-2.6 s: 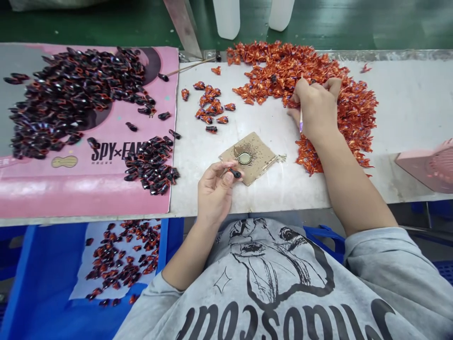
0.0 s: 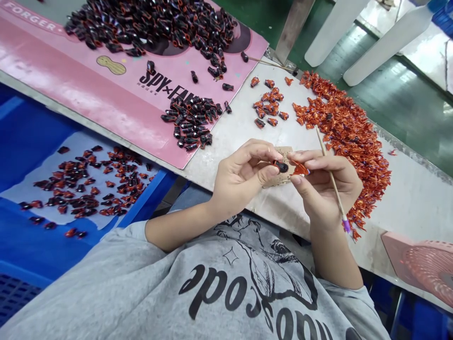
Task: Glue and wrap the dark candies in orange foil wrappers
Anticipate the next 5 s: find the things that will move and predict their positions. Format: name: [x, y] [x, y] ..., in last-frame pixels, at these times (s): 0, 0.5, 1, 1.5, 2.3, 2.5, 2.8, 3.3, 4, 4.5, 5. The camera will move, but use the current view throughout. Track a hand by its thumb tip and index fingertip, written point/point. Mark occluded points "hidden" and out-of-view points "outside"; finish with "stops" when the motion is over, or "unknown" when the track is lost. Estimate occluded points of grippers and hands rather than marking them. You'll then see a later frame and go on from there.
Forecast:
wooden glue stick with purple end: [334, 184] [317, 183] [306, 193] [314, 188] [319, 209] [317, 210] [320, 208] [316, 205] [303, 198] [306, 208] [307, 204]
dark candy-like piece: [281, 166] [279, 167] [279, 174] [284, 171] [293, 196] [292, 192] [281, 179] [283, 183] [276, 182] [282, 188] [279, 185]
orange foil-like piece: [301, 169] [284, 167] [282, 175] [288, 172] [301, 195] [299, 191] [278, 178] [280, 182] [281, 183] [285, 190] [282, 184]
left hand: [286, 171]/[278, 160] [287, 174]/[285, 164] [288, 178]/[282, 175] [291, 175]/[267, 167] [298, 200]/[274, 204] [298, 196]/[272, 200] [289, 160]/[259, 187] [288, 171]/[266, 183] [285, 171]/[277, 180] [287, 177]/[277, 185] [284, 174]/[279, 179]
right hand: [289, 176]/[304, 170] [276, 180]/[285, 164] [275, 176]/[282, 183] [281, 172]/[288, 179] [287, 202]/[285, 208] [286, 199]/[283, 203] [276, 198]/[288, 190] [275, 188]/[280, 176] [267, 187]/[274, 178] [271, 193]/[278, 187] [267, 190]/[276, 184]

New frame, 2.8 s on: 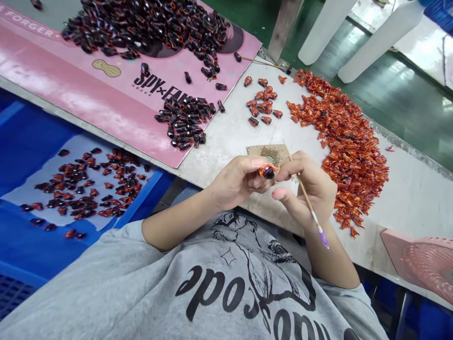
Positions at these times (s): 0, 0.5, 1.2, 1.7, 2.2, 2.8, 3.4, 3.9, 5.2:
wooden glue stick with purple end: [308, 200] [304, 197] [292, 192] [294, 202] [296, 197] [311, 188] [312, 152] [336, 170] [302, 176]
dark candy-like piece: [269, 173] [272, 177] [266, 177] [272, 183] [269, 179] [280, 167] [279, 111] stops
orange foil-like piece: [265, 171] [268, 176] [270, 177] [275, 184] [271, 178] [285, 167] [283, 113] stops
dark candy-like piece: hidden hidden hidden hidden hidden hidden [223, 109] [238, 116] [260, 173]
left hand: [275, 153]/[249, 182] [276, 165]/[257, 179] [275, 166]/[269, 176] [279, 173]/[269, 181] [276, 169]/[271, 175] [278, 156]/[261, 179] [219, 111]/[231, 108] [240, 124]/[240, 121] [264, 170]/[262, 161]
right hand: [263, 191]/[277, 184] [264, 183]/[267, 170] [257, 182]/[263, 173] [260, 187]/[267, 181] [257, 185]/[265, 178] [272, 172]/[277, 166] [295, 139]/[300, 128] [305, 151]/[313, 154] [280, 164]/[284, 170]

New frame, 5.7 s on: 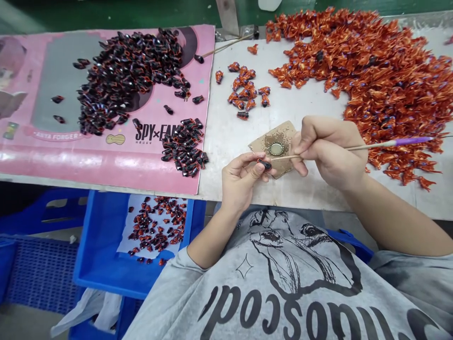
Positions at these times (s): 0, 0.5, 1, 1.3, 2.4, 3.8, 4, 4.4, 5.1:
wooden glue stick with purple end: [350, 148] [341, 157] [355, 157] [348, 163] [426, 140] [309, 152] [308, 150] [320, 164] [314, 188]
dark candy-like piece: [266, 165] [267, 165] [268, 166] [270, 167] [271, 168] [250, 167] [250, 166] [245, 182] [260, 190]
orange foil-like piece: hidden hidden hidden hidden hidden [262, 153] [264, 155] [268, 164] [268, 190]
left hand: [269, 163]/[263, 156] [268, 163]/[263, 156] [268, 164]/[264, 156] [270, 166]/[265, 159] [273, 167]/[268, 159] [251, 157]/[256, 149] [249, 155]/[257, 149] [255, 167]/[253, 157] [272, 194]/[272, 180]
right hand: [290, 147]/[314, 152] [292, 162]/[304, 169] [295, 156]/[312, 165] [293, 163]/[310, 170] [341, 107]/[351, 115] [278, 154]/[261, 155] [279, 155]/[261, 156] [274, 170]/[266, 153] [262, 186]/[265, 190]

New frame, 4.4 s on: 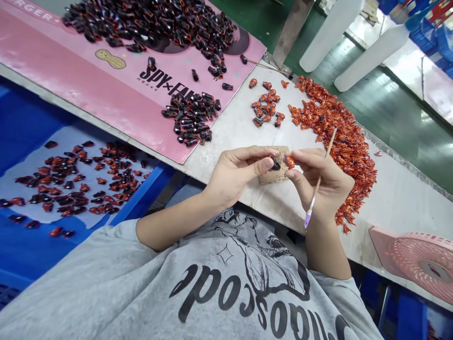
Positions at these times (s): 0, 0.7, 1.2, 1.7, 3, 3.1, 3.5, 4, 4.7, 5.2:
wooden glue stick with purple end: [320, 178] [310, 192] [311, 189] [306, 185] [308, 166] [310, 166] [319, 170] [303, 176] [304, 174] [307, 173]
dark candy-like piece: [275, 165] [277, 178] [276, 177] [279, 175] [252, 82] [253, 84] [248, 93] stops
orange foil-like piece: [290, 162] [281, 180] [280, 180] [285, 174] [256, 84] [256, 86] [252, 92] stops
dark candy-like piece: hidden hidden hidden hidden hidden hidden [230, 77] [242, 114] [269, 163] [265, 160]
left hand: [280, 160]/[275, 154] [285, 183]/[280, 177] [279, 187]/[274, 175] [284, 179]/[275, 179] [252, 81]/[246, 92] [252, 76]/[246, 88] [231, 84]/[238, 74] [247, 109]/[247, 103] [271, 163]/[270, 151] [269, 159]/[266, 152]
right hand: [280, 172]/[291, 155] [269, 179]/[275, 181] [268, 183]/[275, 181] [270, 187]/[278, 165] [287, 155]/[290, 143] [293, 154]/[293, 143] [317, 150]/[310, 145] [291, 164]/[284, 170] [287, 160]/[286, 169] [288, 160]/[288, 169]

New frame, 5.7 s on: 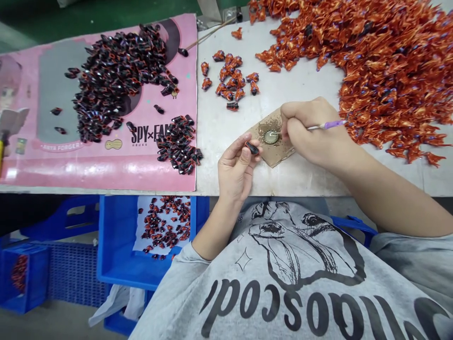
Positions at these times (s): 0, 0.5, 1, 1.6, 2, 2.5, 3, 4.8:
wooden glue stick with purple end: [311, 128] [337, 122] [330, 133] [339, 127] [337, 129] [336, 128] [431, 5] [296, 151]
dark candy-like piece: [253, 149] [257, 148] [255, 148] [261, 150] [262, 152] [262, 151] [262, 151] [233, 133]
left hand: [253, 148]/[249, 136] [256, 148]/[252, 140] [254, 148]/[250, 139] [261, 152]/[257, 142] [262, 153]/[259, 143] [262, 153]/[258, 143] [264, 152]/[259, 142] [243, 130]/[246, 127]
right hand: [286, 125]/[286, 138] [294, 121]/[293, 133] [293, 133]/[289, 145] [292, 125]/[296, 142] [290, 129]/[292, 144] [287, 126]/[292, 142] [302, 89]/[303, 102] [253, 148]/[233, 125]

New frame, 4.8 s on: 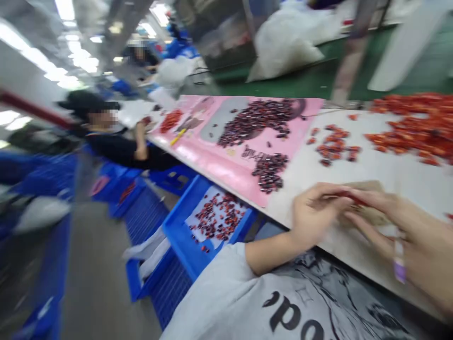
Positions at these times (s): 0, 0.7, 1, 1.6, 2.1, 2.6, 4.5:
wooden glue stick with purple end: [399, 236] [429, 245] [440, 250] [438, 246] [435, 243] [438, 241] hidden
dark candy-like piece: [341, 195] [365, 213] [365, 216] [362, 226] [365, 226] [367, 223] hidden
orange foil-like piece: [354, 198] [372, 219] [373, 221] [370, 231] [372, 231] [376, 230] hidden
left hand: [359, 201]/[350, 195] [365, 220]/[359, 205] [369, 223]/[356, 206] [365, 231]/[368, 222] [372, 235]/[374, 224] [364, 224]/[373, 216] [266, 150]/[271, 145]
right hand: [345, 210]/[342, 190] [370, 225]/[357, 210] [372, 226]/[363, 216] [367, 234]/[364, 225] [368, 230]/[372, 235] [358, 234]/[369, 224] unknown

